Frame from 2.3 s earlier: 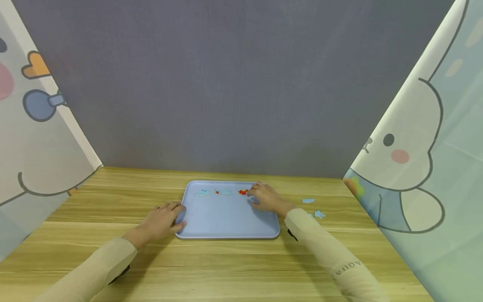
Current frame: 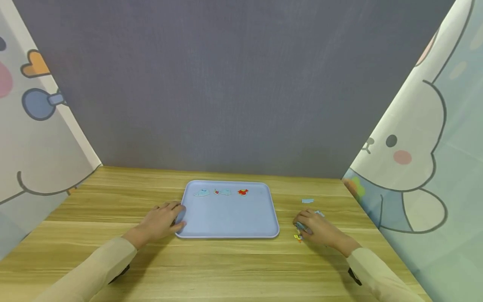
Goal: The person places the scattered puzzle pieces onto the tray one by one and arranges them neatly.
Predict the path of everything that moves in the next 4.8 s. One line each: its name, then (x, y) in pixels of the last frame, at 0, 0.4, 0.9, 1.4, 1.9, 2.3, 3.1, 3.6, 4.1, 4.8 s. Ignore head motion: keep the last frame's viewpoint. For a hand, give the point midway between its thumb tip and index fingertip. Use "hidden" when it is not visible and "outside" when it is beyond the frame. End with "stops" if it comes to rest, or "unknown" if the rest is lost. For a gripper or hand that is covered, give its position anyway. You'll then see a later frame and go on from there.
yellow and blue puzzle piece: (299, 235) (299, 234) (300, 235) (298, 233) (297, 232) (296, 233) (295, 230) (292, 226) (290, 221) (280, 214)
right hand: (299, 233) (300, 234) (300, 237) (298, 236) (299, 237) (299, 235) (298, 233) (297, 229) (296, 226) (286, 217)

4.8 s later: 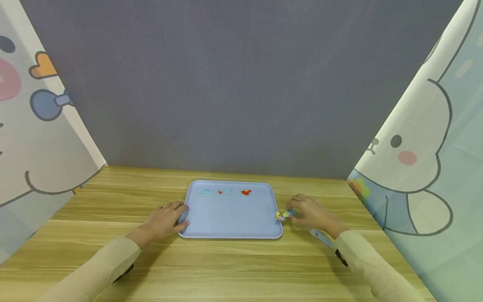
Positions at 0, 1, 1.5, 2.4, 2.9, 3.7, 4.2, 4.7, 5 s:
yellow and blue puzzle piece: (284, 215) (250, 215) (237, 211) (213, 210) (201, 208) stops
right hand: (290, 218) (255, 217) (241, 213) (215, 211) (204, 210) stops

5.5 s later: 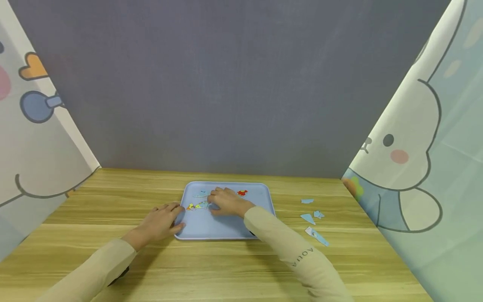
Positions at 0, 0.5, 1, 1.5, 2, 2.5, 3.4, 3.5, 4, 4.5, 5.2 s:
right hand: (207, 212) (220, 214) (236, 217) (253, 219) (270, 220) (284, 222) (307, 235) (308, 236) (312, 239) stops

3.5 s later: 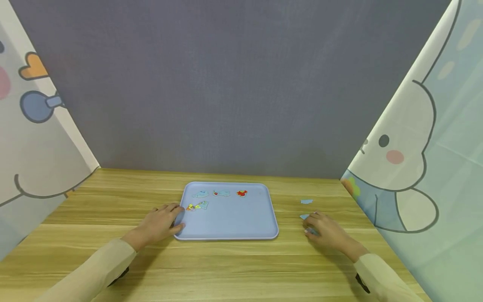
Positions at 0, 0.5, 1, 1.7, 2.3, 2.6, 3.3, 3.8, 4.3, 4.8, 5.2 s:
long blue and white puzzle piece: (312, 231) (313, 233) (313, 234) (313, 234) (310, 232) (304, 230) (289, 223) (272, 220) (258, 218) (245, 210) (236, 207)
right hand: (307, 236) (311, 239) (311, 239) (311, 239) (308, 236) (302, 234) (286, 228) (271, 225) (256, 221) (242, 213) (233, 210)

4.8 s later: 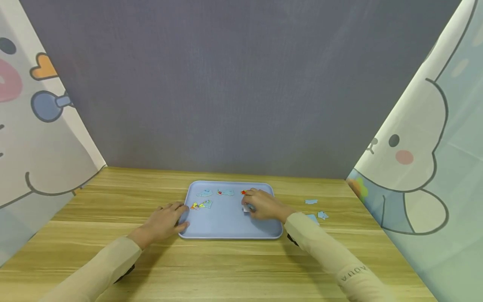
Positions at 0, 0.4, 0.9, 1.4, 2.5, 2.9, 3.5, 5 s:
long blue and white puzzle piece: (248, 209) (240, 206) (230, 204) (224, 204) (220, 204) (222, 204) stops
right hand: (246, 212) (237, 209) (227, 207) (221, 207) (216, 207) (218, 207) (228, 208) (266, 217)

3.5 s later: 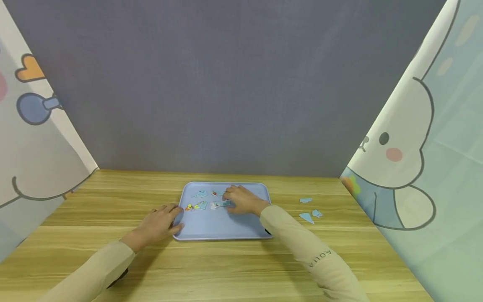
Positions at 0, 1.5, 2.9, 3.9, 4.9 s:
right hand: (223, 209) (261, 216) (302, 222) (309, 222) (308, 223)

